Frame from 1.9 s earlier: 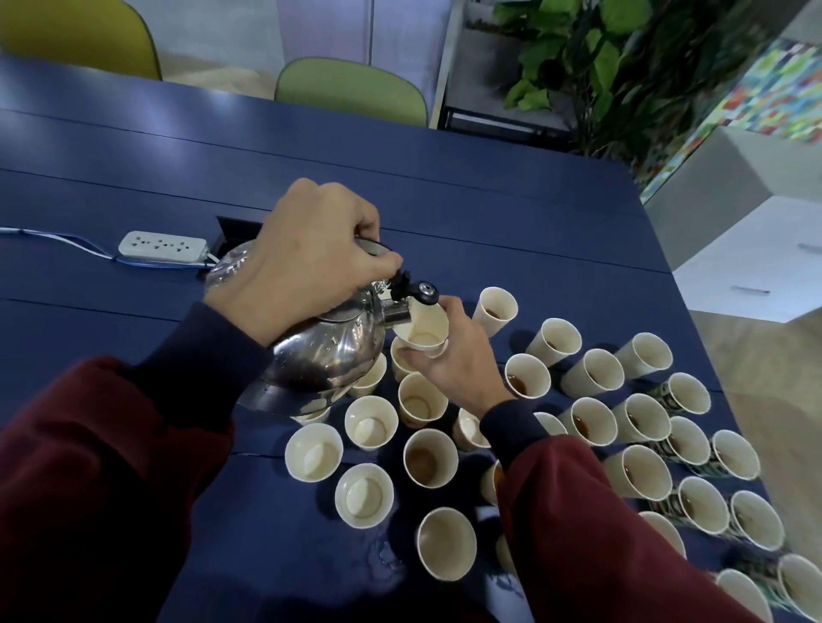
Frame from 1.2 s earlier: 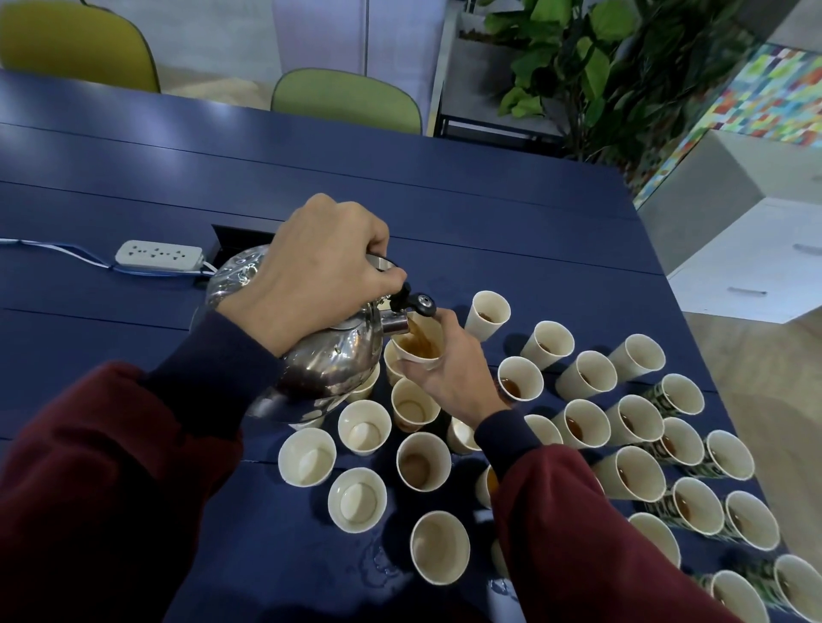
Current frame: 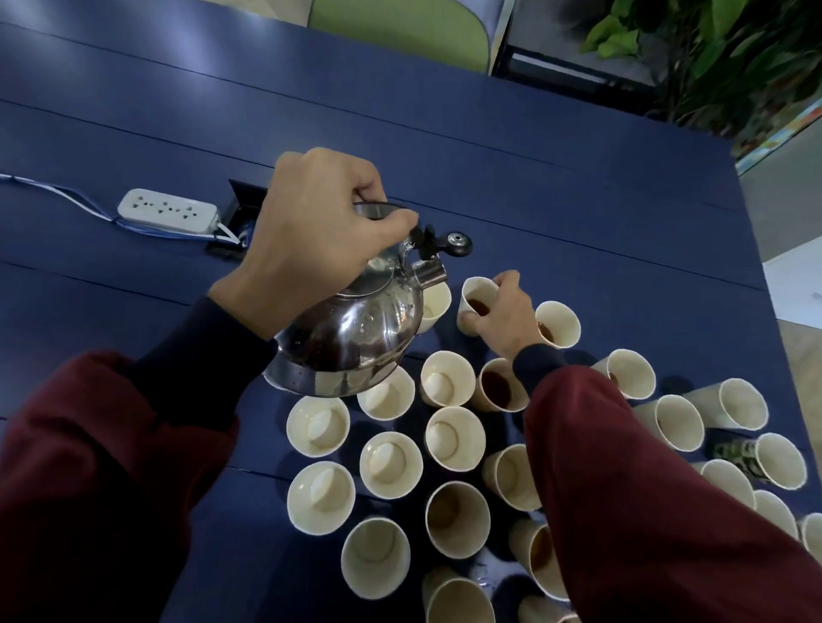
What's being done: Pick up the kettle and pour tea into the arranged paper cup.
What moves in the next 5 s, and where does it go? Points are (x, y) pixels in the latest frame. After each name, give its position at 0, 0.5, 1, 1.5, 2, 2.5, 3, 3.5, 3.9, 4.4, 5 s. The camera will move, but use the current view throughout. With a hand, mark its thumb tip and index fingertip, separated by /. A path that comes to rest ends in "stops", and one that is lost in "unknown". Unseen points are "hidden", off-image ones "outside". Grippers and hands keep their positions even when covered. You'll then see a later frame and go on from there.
stainless steel kettle: (347, 319) (350, 340) (333, 376) (293, 434) (206, 547) (180, 591) (242, 593) (310, 521) (296, 450) (297, 443) (283, 445)
white paper cup: (447, 379) (447, 379) (443, 379) (454, 367) (417, 455) (415, 503) (447, 488) (470, 409) (454, 353) (448, 351) (436, 354)
left hand: (415, 203)/(379, 225) (426, 217)/(386, 237) (423, 243)/(380, 263) (409, 301)/(372, 319) (382, 442)/(318, 454) (384, 494)/(332, 499) (434, 484)/(380, 495) (430, 370)/(378, 388) (401, 305)/(354, 328) (394, 297)/(346, 321) (377, 293)/(329, 323)
right hand: (462, 316)/(492, 291) (433, 368)/(467, 333) (424, 390)/(457, 358) (425, 388)/(465, 329) (381, 466)/(424, 408) (377, 517)/(417, 454) (413, 507)/(453, 449) (436, 424)/(479, 376) (427, 363)/(467, 327) (428, 364)/(461, 327) (423, 366)/(449, 333)

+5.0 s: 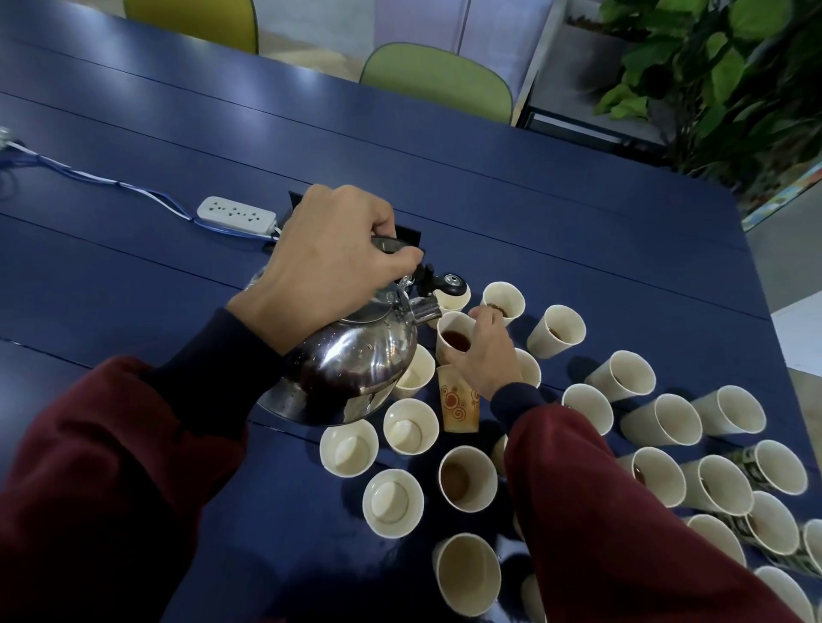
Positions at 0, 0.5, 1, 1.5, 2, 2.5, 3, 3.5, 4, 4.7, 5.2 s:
stainless steel kettle: (342, 349) (355, 357) (356, 363) (360, 373) (353, 394) (341, 411) (347, 427) (357, 429) (329, 448) (285, 480) (255, 481)
paper cup with orange print: (459, 398) (459, 398) (458, 412) (457, 401) (476, 389) (475, 406) (476, 422) (480, 404) (460, 405) stops
paper cup with stained inside: (467, 479) (467, 479) (467, 479) (467, 479) (467, 479) (467, 479) (467, 479) (467, 479) (467, 479) (453, 483) (457, 494)
left hand: (421, 241)/(385, 260) (434, 250)/(398, 266) (436, 255)/(397, 269) (445, 266)/(408, 281) (455, 298)/(422, 308) (469, 345)/(432, 346) (477, 359)/(442, 362) (454, 318)/(412, 329) (418, 333)/(377, 346) (395, 380)/(353, 388) (372, 387)/(332, 391)
right hand: (444, 348)/(468, 321) (460, 357)/(486, 344) (457, 384)/(473, 373) (443, 397)/(468, 392) (445, 406)/(487, 348) (439, 415)/(478, 358) (441, 426)/(483, 373) (457, 417)/(490, 369) (448, 419)/(471, 382) (435, 491)/(472, 443) (431, 521)/(457, 450)

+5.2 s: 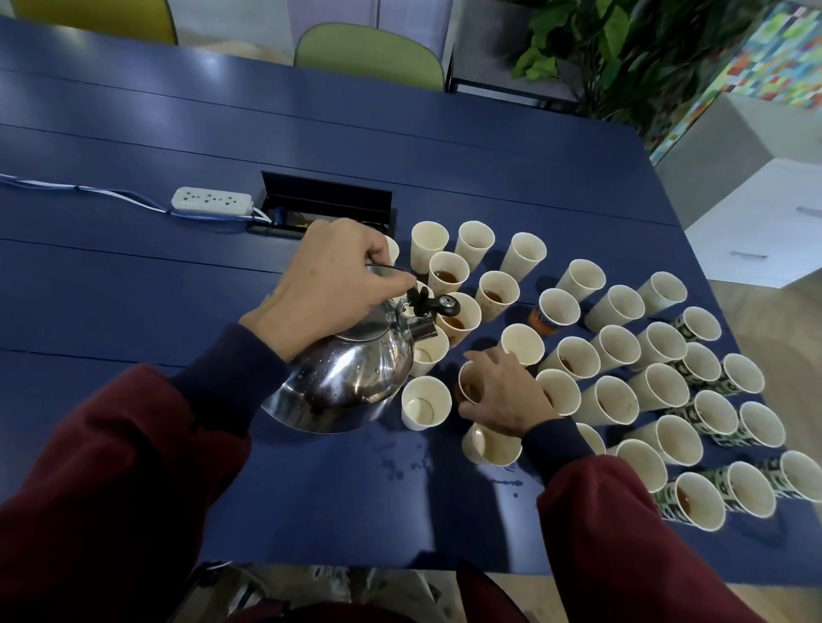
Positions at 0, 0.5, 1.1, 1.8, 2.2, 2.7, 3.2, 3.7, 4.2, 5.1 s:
stainless steel kettle: (339, 360) (344, 358) (341, 331) (354, 333) (393, 348) (391, 375) (378, 395) (331, 433) (288, 398) (306, 405)
paper cup with stained inside: (475, 382) (468, 341) (459, 355) (465, 361) (483, 352) (470, 363) stops
large white paper cup: (492, 443) (492, 443) (492, 443) (492, 443) (492, 443) (492, 443) (488, 437) (463, 413) (424, 413) (433, 426)
left hand: (415, 272)/(384, 282) (437, 283)/(395, 287) (461, 293)/(434, 292) (483, 296)/(461, 293) (484, 266)/(444, 273) (457, 279)/(429, 291) (463, 309)/(431, 317) (434, 361)/(394, 362) (416, 363)/(384, 360) (438, 371)/(405, 365)
right hand: (459, 406)/(466, 352) (444, 355)/(468, 314) (434, 371)/(462, 326) (441, 375)/(470, 336) (461, 364)/(489, 330) (453, 387)/(478, 339) (471, 472)/(498, 416) (440, 433)/(469, 386) (398, 427)/(430, 386) (408, 441)/(443, 396)

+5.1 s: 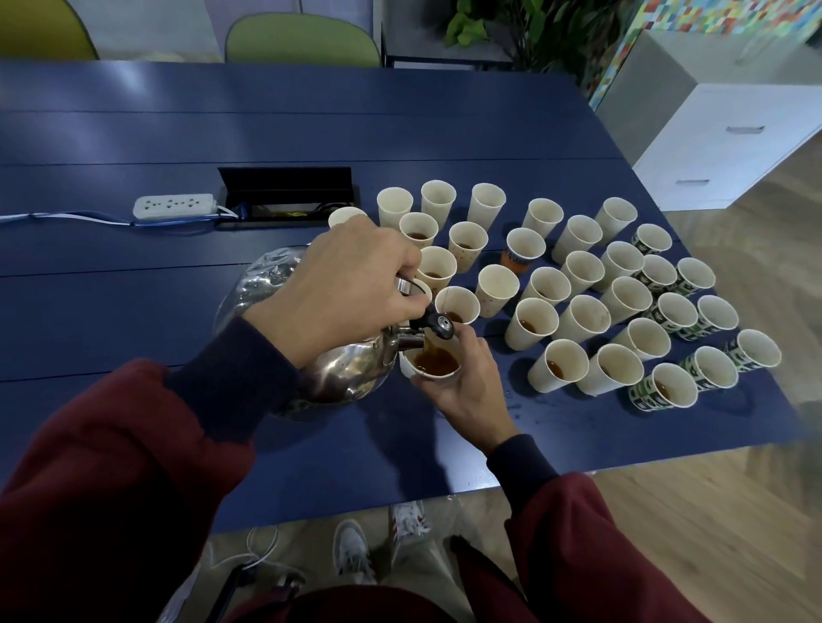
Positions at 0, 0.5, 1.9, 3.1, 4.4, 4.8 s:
stainless steel kettle: (315, 340) (344, 370) (278, 373) (249, 368) (305, 326) (288, 317)
large white paper cup: (432, 358) (487, 343) (472, 354) stops
white paper cup: (424, 352) (424, 352) (411, 348) (392, 358) (419, 358) (419, 358)
left hand: (425, 290)/(395, 290) (409, 278)/(379, 290) (312, 256)/(307, 277) (358, 289)/(351, 297) (333, 206)/(331, 221) (323, 198)/(319, 217)
right hand: (412, 376)/(436, 330) (462, 353)/(494, 323) (398, 359)/(423, 323) (372, 380)/(394, 335) (413, 313)/(419, 282) (399, 316)/(407, 282)

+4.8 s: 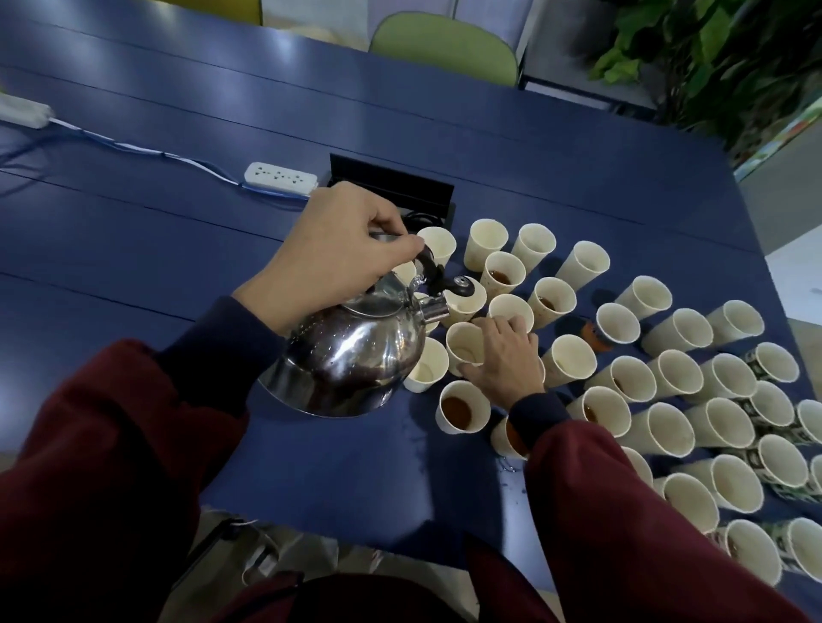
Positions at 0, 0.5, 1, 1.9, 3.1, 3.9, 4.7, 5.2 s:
stainless steel kettle: (347, 344) (326, 287) (325, 272) (377, 299) (439, 262) (559, 265) (569, 258) (564, 255)
white paper cup: (466, 346) (445, 309) (445, 308) (480, 317) (461, 342) stops
white paper cup: (464, 299) (464, 299) (464, 299) (464, 299) (464, 299) (464, 299) (471, 272) (479, 264)
left hand: (422, 234)/(411, 251) (441, 238)/(430, 244) (452, 244)/(437, 249) (482, 224)/(463, 232) (524, 124)/(482, 132) (439, 236)/(445, 234) (475, 292)/(474, 257) (476, 285)/(481, 249)
right hand: (455, 357)/(475, 324) (418, 319)/(454, 283) (423, 327)/(452, 286) (453, 323)/(487, 296) (516, 221)/(516, 224) (646, 189)/(637, 225) (577, 186)/(596, 223) (561, 182)/(578, 212)

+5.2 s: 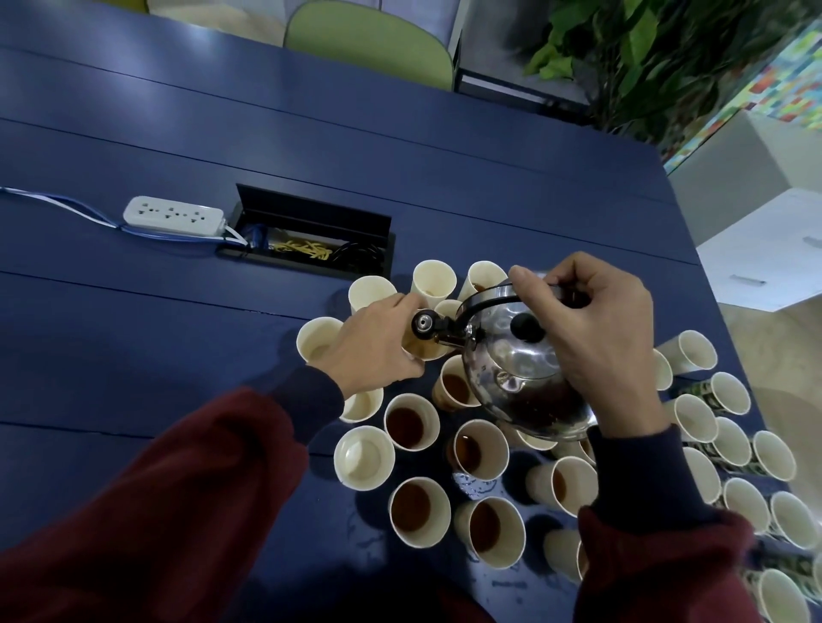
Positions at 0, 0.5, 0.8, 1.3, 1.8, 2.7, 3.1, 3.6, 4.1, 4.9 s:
stainless steel kettle: (529, 362) (532, 360) (528, 357) (523, 345) (500, 332) (447, 407) (432, 425) (406, 448) (413, 445) (513, 298)
white paper cup: (425, 335) (422, 336) (415, 344) (404, 353) stops
white paper cup: (371, 295) (371, 295) (371, 295) (379, 296) (374, 292) (317, 353) (313, 374) (301, 388) (306, 377) (383, 275)
left hand: (424, 363)/(426, 317) (424, 361)/(420, 313) (414, 367)/(409, 324) (387, 316)/(367, 280) (377, 318)/(370, 280) (349, 386)/(328, 325) (336, 409)/(326, 338) (327, 425)/(314, 351) (332, 416)/(321, 350) (399, 297)/(383, 255)
right hand: (519, 268)/(542, 306) (540, 265)/(563, 308) (569, 262)/(584, 308) (558, 252)/(570, 294) (529, 240)/(536, 283) (442, 257)/(486, 314) (409, 266)/(462, 321) (373, 278)/(425, 339) (383, 276)/(436, 336) (555, 181)/(551, 233)

